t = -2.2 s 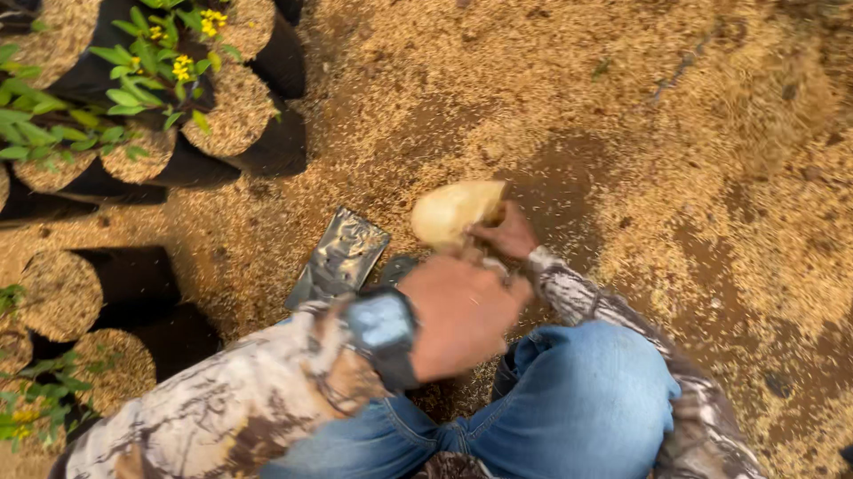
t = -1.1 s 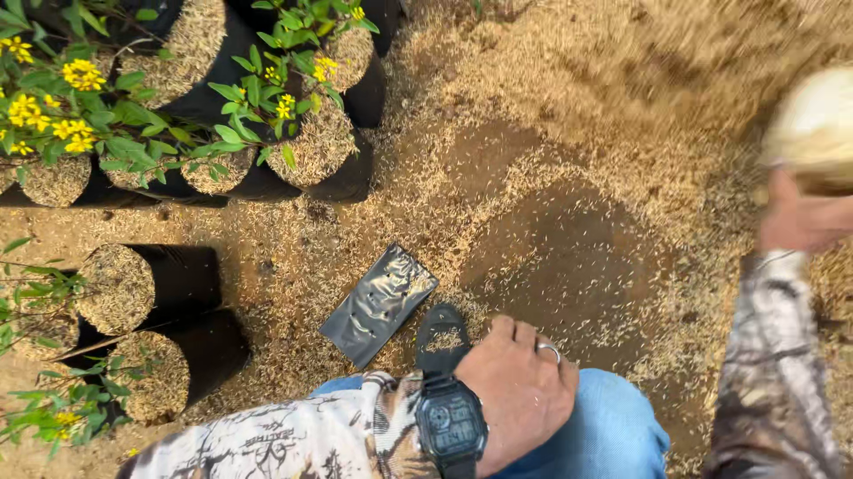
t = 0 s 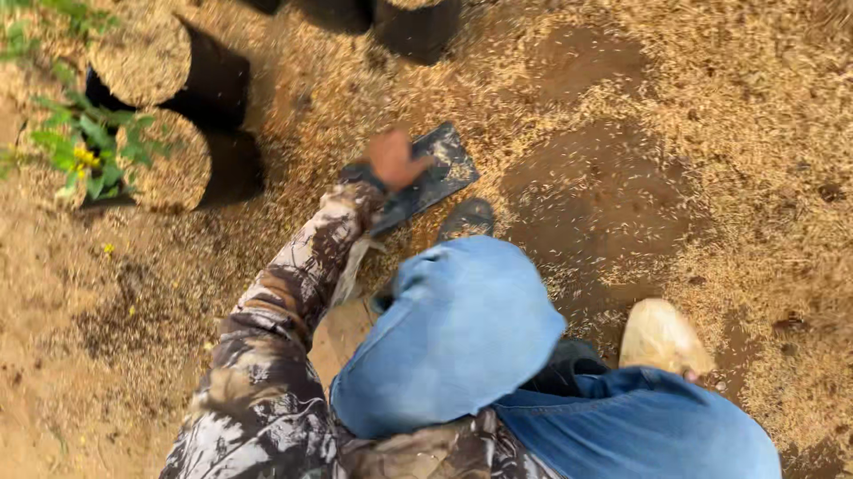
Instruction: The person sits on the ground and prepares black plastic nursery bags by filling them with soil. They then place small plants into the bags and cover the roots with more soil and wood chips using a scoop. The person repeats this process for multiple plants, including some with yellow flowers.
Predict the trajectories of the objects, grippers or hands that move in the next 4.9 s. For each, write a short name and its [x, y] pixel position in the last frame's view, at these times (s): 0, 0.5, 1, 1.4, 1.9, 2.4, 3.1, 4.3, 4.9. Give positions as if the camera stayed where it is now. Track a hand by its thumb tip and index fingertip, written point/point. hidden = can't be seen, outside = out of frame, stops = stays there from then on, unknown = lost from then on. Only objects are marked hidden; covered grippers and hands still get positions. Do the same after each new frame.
black plastic nursery bag: hidden hidden hidden [577, 162] [557, 189] [571, 175] [676, 152] [674, 118] [677, 153]
flat folded black plastic bags: [426, 177] [431, 175] [495, 169] [517, 174] [535, 196] [534, 174] [494, 144] [493, 206] [493, 206]
left hand: [437, 158]/[411, 128] [405, 189]/[397, 190] [516, 145]/[512, 154] [520, 163]/[515, 161] [556, 158]/[559, 170] [535, 142]/[525, 147] [443, 137]/[439, 159] [538, 95]/[540, 82] [578, 55]/[570, 55]
right hand: [725, 372]/[719, 389] [712, 215]/[734, 201] [516, 194]/[519, 176] [572, 157]/[572, 152] [575, 176]/[561, 169] [582, 168]/[603, 184] outside [815, 150]/[850, 148] [771, 203]/[756, 210]

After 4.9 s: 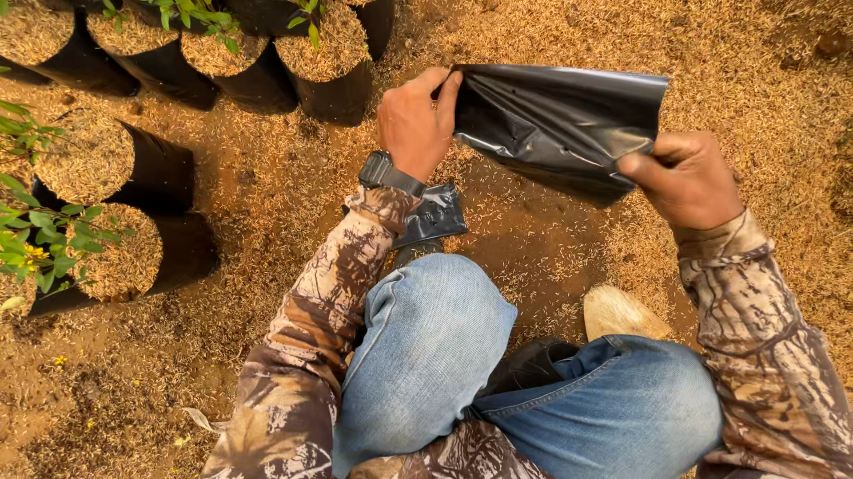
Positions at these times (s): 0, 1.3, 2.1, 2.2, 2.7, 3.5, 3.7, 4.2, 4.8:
black plastic nursery bag: [560, 129] [561, 176] [585, 164] [575, 181] [522, 141] [581, 201] [612, 181] [531, 232] [522, 243]
left hand: [462, 73]/[456, 75] [480, 96]/[496, 111] [481, 139]/[497, 120] [486, 146]/[496, 128] [444, 118]/[445, 92] [518, 131]/[520, 117] [529, 170]/[533, 114] [517, 204]/[528, 174] [505, 199]/[522, 173]
right hand: [638, 149]/[632, 158] [575, 141]/[552, 148] [605, 124]/[571, 128] [585, 145]/[554, 149] [620, 93]/[575, 104] [561, 172]/[547, 167] [591, 164]/[575, 157] [564, 190]/[561, 172] [641, 364]/[649, 323]

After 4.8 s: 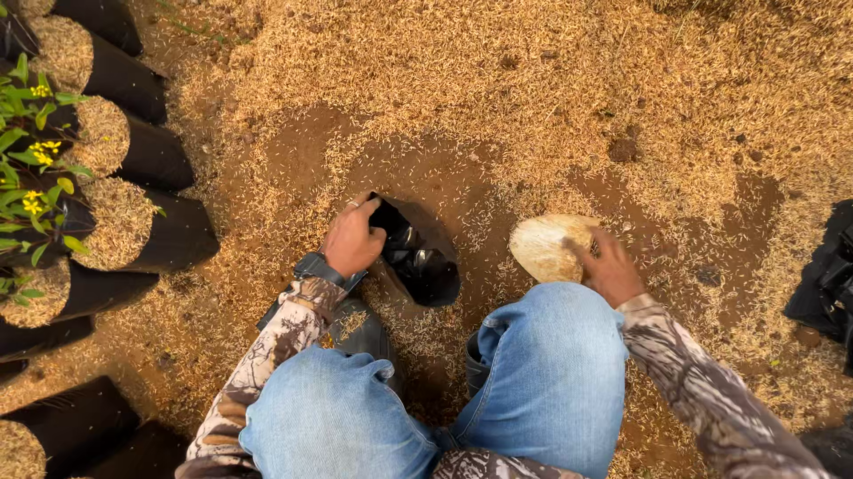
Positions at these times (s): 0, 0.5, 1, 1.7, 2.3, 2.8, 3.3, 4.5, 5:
cream plastic scoop: [552, 246] [552, 229] [591, 201] [603, 193] [558, 91] [528, 130] [466, 192] [614, 155] [614, 155]
black plastic nursery bag: [416, 255] [420, 238] [418, 232] [422, 222] [432, 198] [429, 175] [406, 200] [419, 202] [427, 202]
left hand: [373, 231]/[374, 198] [377, 236]/[374, 197] [378, 234]/[373, 190] [378, 227]/[373, 183] [391, 209]/[386, 164] [396, 193]/[388, 149] [398, 215]/[394, 170] [386, 217]/[373, 224] [391, 222]/[380, 231]
right hand: [593, 274]/[576, 236] [585, 246]/[574, 226] [612, 219]/[627, 194] [604, 215]/[632, 205] [564, 102]/[565, 101] [560, 145]/[557, 152] [466, 186]/[485, 173] [453, 197]/[464, 196] [420, 226]/[424, 226]

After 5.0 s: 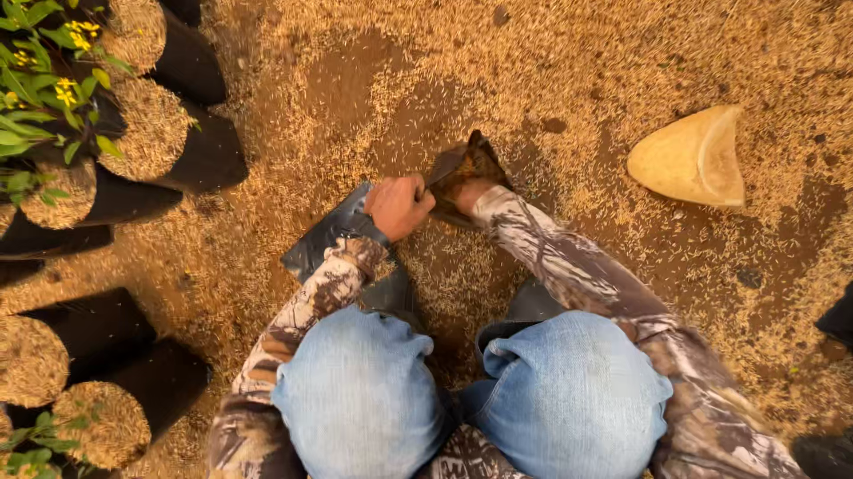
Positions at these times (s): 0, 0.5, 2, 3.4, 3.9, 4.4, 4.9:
black plastic nursery bag: [468, 177] [464, 199] [448, 186] [430, 194] stops
small green plant with root ball: hidden hidden hidden [834, 456] [591, 153] [294, 99] [282, 129]
small worn black seedling bag: hidden hidden hidden [808, 432] [562, 175] [313, 91] [293, 106]
left hand: [427, 194]/[414, 201] [436, 216]/[421, 208] [431, 238]/[427, 235] [378, 165]/[373, 154] [487, 244]/[523, 179] [354, 123]/[314, 74] [243, 118]/[294, 84]
right hand: [453, 198]/[456, 199] [473, 210]/[477, 212] [462, 213]/[459, 212] [798, 440]/[771, 431] [615, 202]/[603, 207] [312, 120]/[350, 123] [328, 127]/[323, 90]

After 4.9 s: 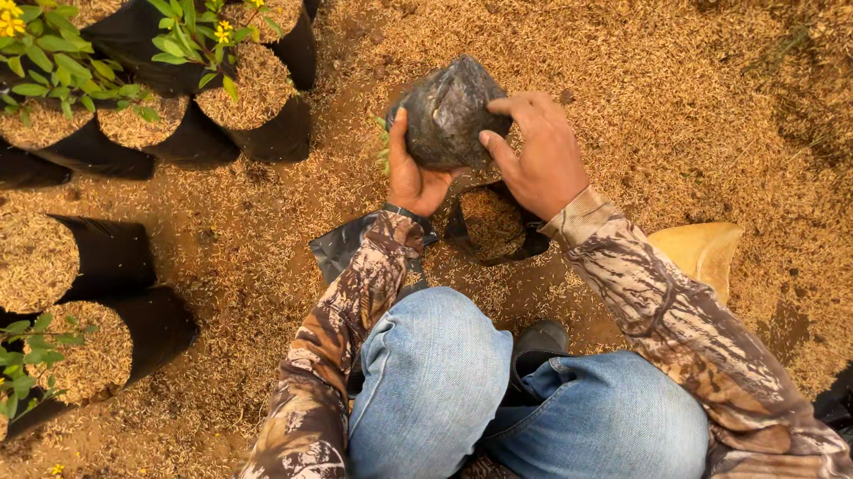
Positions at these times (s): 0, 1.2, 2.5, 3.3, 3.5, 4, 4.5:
black plastic nursery bag: [494, 224] [494, 224] [494, 224] [494, 224] [494, 224] [494, 224] [530, 217]
small green plant with root ball: [433, 130] [476, 111] [643, 113] [531, 200] [524, 213] [519, 217] [543, 227]
small worn black seedling bag: [450, 114] [642, 133] hidden hidden hidden hidden hidden
left hand: [399, 113]/[439, 99] [413, 112]/[438, 95] [625, 144]/[595, 46] [512, 175]/[507, 175] [503, 186]/[512, 185] [509, 221]/[514, 187] [496, 226]/[508, 192]
right hand: [488, 139]/[497, 109] [747, 161]/[756, 151] [713, 137]/[658, 103] [557, 194]/[538, 200] [545, 204]/[533, 206] [525, 213]/[519, 215] [525, 225]/[536, 195]

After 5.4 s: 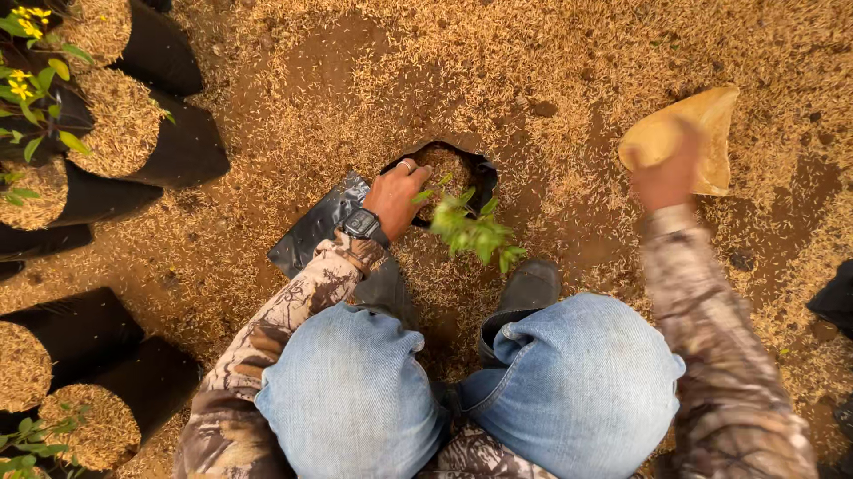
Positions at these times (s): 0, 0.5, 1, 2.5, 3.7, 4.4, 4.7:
cream plastic scoop: [682, 140] [662, 150] [785, 105] [592, 61] [568, 157] outside [618, 45]
black plastic nursery bag: [446, 182] [463, 174] [447, 154] [435, 164] [430, 157] stops
left hand: [427, 194]/[428, 170] [432, 200]/[431, 169] [442, 227]/[447, 218] [403, 143]/[393, 121] [399, 131]/[388, 102] [403, 195]/[397, 164] [423, 218]/[429, 190]
right hand: [629, 148]/[666, 123] [677, 159]/[692, 149] [779, 111]/[825, 111] [609, 88]/[618, 77] [586, 160]/[596, 161] [606, 35]/[611, 35] [638, 68]/[647, 64]

